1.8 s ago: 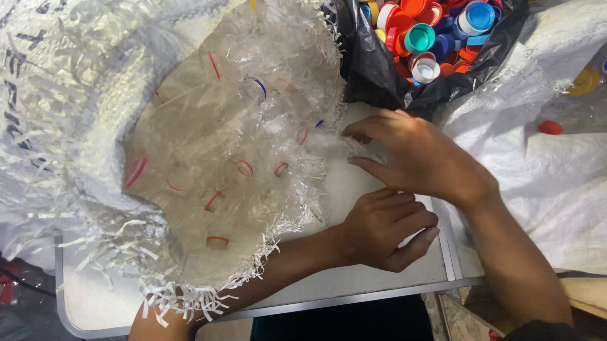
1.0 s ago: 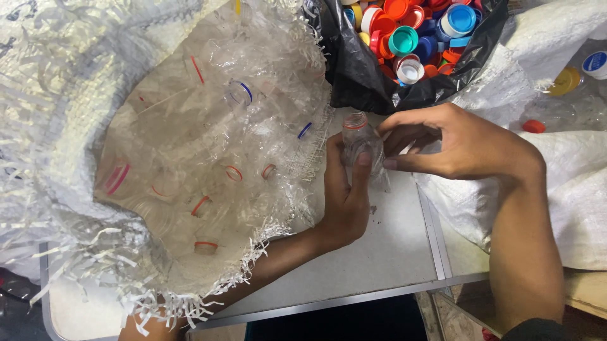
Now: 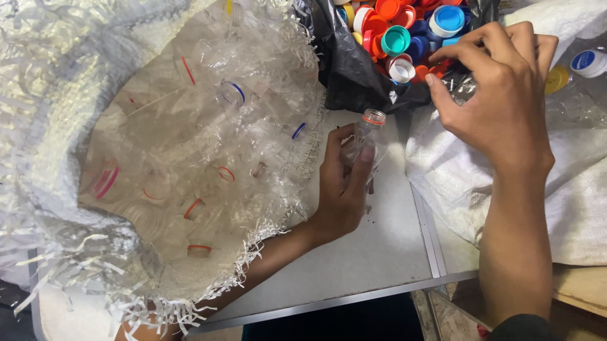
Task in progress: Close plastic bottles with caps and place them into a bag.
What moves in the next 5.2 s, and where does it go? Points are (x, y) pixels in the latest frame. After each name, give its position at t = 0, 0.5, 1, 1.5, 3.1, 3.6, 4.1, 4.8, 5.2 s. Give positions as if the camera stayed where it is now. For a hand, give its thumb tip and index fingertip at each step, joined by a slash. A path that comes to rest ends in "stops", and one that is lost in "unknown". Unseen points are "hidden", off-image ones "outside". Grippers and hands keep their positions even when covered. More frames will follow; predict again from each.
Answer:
clear bottle with orange ring: (363, 150) (373, 148) (372, 152) (368, 154) (454, 120) hidden hidden hidden hidden
orange bottle cap: hidden (441, 70) (392, 125) (396, 129) (508, 111) hidden hidden hidden hidden
crumpled clear bottle with orange ring: (276, 178) (276, 178) (276, 178) (276, 178) (276, 178) (276, 178) (276, 178) (289, 176) (358, 221)
left hand: (369, 152)/(368, 133) (377, 154)/(376, 131) (371, 156)/(374, 130) (379, 156)/(375, 132) (401, 172)/(371, 130) (395, 183)/(405, 163) (395, 187)/(421, 157) (390, 183)/(387, 157) (345, 138)/(358, 135)
right hand: (443, 92)/(443, 73) (448, 77)/(460, 55) (406, 125)/(391, 112) (408, 137)/(394, 116) (486, 95)/(501, 94) unknown

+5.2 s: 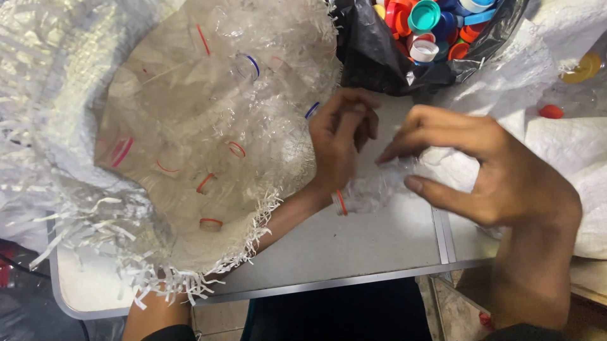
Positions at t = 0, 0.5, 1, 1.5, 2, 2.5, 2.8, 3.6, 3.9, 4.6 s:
crumpled clear bottle with orange ring: (375, 192) (327, 240) (223, 330) (428, 144) (370, 122) (361, 120) (368, 129) (381, 116) (382, 119) (377, 126)
orange bottle cap: hidden hidden hidden hidden hidden (437, 23) (386, 95) (419, 76) (406, 96) (396, 102)
left hand: (363, 110)/(377, 108) (390, 88)/(415, 111) (455, 146)/(460, 167) (387, 117)/(435, 121) (399, 119)/(392, 95) (390, 112)/(372, 83) (389, 127)/(363, 98) (396, 124)/(389, 86) (383, 127)/(386, 86) (397, 129)/(377, 89)
right hand: (409, 184)/(386, 157) (340, 255)/(342, 229) (245, 338)/(251, 311) (431, 171)/(426, 144) (476, 32)/(480, 5) (438, 44)/(455, 20) (397, 120)/(399, 83) (422, 85)/(406, 74) (412, 106)/(394, 77) (423, 113)/(388, 84)

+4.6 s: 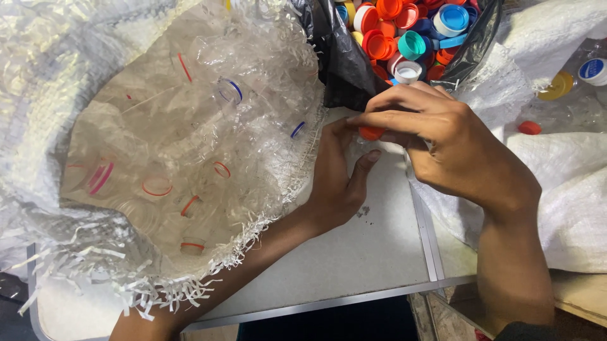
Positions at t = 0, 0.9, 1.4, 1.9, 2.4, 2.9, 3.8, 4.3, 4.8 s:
crumpled clear bottle with orange ring: (358, 150) (356, 157) (362, 162) (359, 163) (366, 161) (353, 154) (393, 148) hidden hidden
orange bottle cap: (371, 132) (387, 132) (394, 141) (396, 137) (400, 137) (377, 130) (433, 117) (480, 107) (532, 96)
left hand: (376, 154)/(355, 117) (375, 153)/(372, 124) (376, 159)/(377, 136) (379, 158)/(379, 133) (378, 157)/(374, 129) (373, 151)/(372, 130) (397, 163)/(380, 112) (382, 156)/(384, 157) (380, 162)/(395, 150)
right hand: (397, 141)/(362, 116) (371, 139)/(390, 120) (371, 140)/(405, 148) (374, 141)/(396, 136) (376, 134)/(416, 146) (380, 122)/(393, 125) (425, 127)/(426, 116) unknown

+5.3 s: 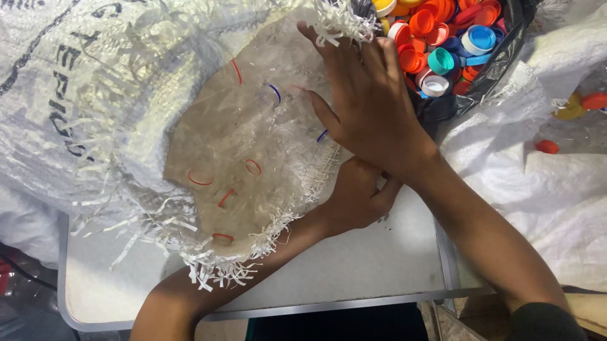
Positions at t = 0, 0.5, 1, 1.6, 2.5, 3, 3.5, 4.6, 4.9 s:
clear bottle with orange ring: hidden (354, 94) (359, 136) (385, 138) (387, 136) (393, 138) (410, 148) (411, 140) (424, 134)
orange bottle cap: hidden hidden hidden hidden (419, 111) (425, 117) hidden (439, 122) hidden
left hand: (402, 176)/(405, 170) (368, 152)/(373, 128) (368, 138)/(374, 126) (395, 152)/(389, 126) (394, 147)/(383, 113) (399, 151)/(392, 117) (402, 166)/(407, 121) (402, 158)/(404, 119) (412, 160)/(402, 108)
right hand: (305, 95)/(308, 36) (384, 118)/(375, 102) (424, 102)/(418, 88) (425, 94)/(431, 86) (425, 126)/(426, 100) (436, 125)/(427, 102) (431, 124)/(453, 141) (424, 133)/(431, 119) (450, 119)/(455, 117)

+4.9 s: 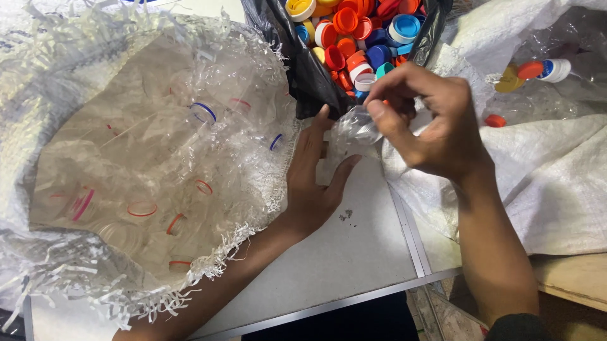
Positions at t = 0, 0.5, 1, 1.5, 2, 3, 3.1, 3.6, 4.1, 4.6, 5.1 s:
clear bottle with blue ring: (228, 125) (228, 125) (228, 125) (228, 125) (209, 138) (345, 134) (349, 150) (362, 178) stops
dark blue bottle cap: hidden hidden hidden hidden hidden (369, 50) (369, 50) (369, 50) (376, 58) (368, 93) (354, 120)
left hand: (354, 157)/(327, 110) (348, 160)/(348, 140) (348, 164)/(352, 148) (354, 168)/(355, 154) (343, 188)/(356, 163) (342, 152)/(342, 124) (345, 154)/(334, 115) (358, 156)/(356, 137) (362, 159)/(358, 138) (355, 154)/(354, 137) (357, 155)/(352, 138)

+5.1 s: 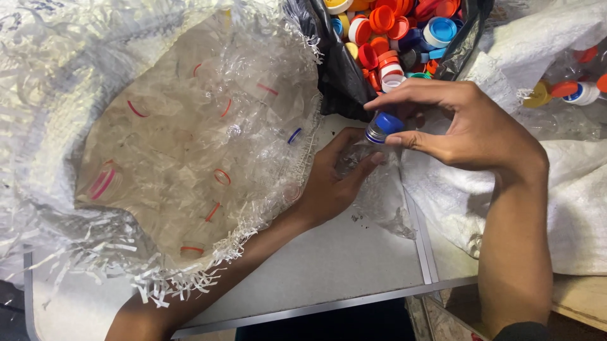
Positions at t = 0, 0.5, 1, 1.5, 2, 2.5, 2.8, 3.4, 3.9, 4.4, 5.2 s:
clear bottle with blue ring: (377, 184) (380, 182) (378, 184) (379, 185) (380, 187) (381, 186) (381, 186) (381, 187) (381, 186) (381, 185) (375, 198)
dark blue bottle cap: (387, 123) (440, 34) (412, 71) (412, 71) (412, 71) (412, 71) (412, 71) (412, 71) (412, 71) hidden hidden
dark blue bottle cap: hidden hidden hidden hidden hidden hidden hidden (426, 28) (429, 46) (431, 64) (383, 147)
right hand: (391, 148)/(373, 111) (437, 59)/(439, 26) (446, 60)/(449, 46) (444, 63)/(450, 41) (447, 48)/(454, 20) (455, 61)/(463, 36) (430, 61)/(424, 44) (442, 53)/(443, 46) (444, 64)/(444, 48) (425, 75)/(428, 51) (400, 160)/(371, 134)

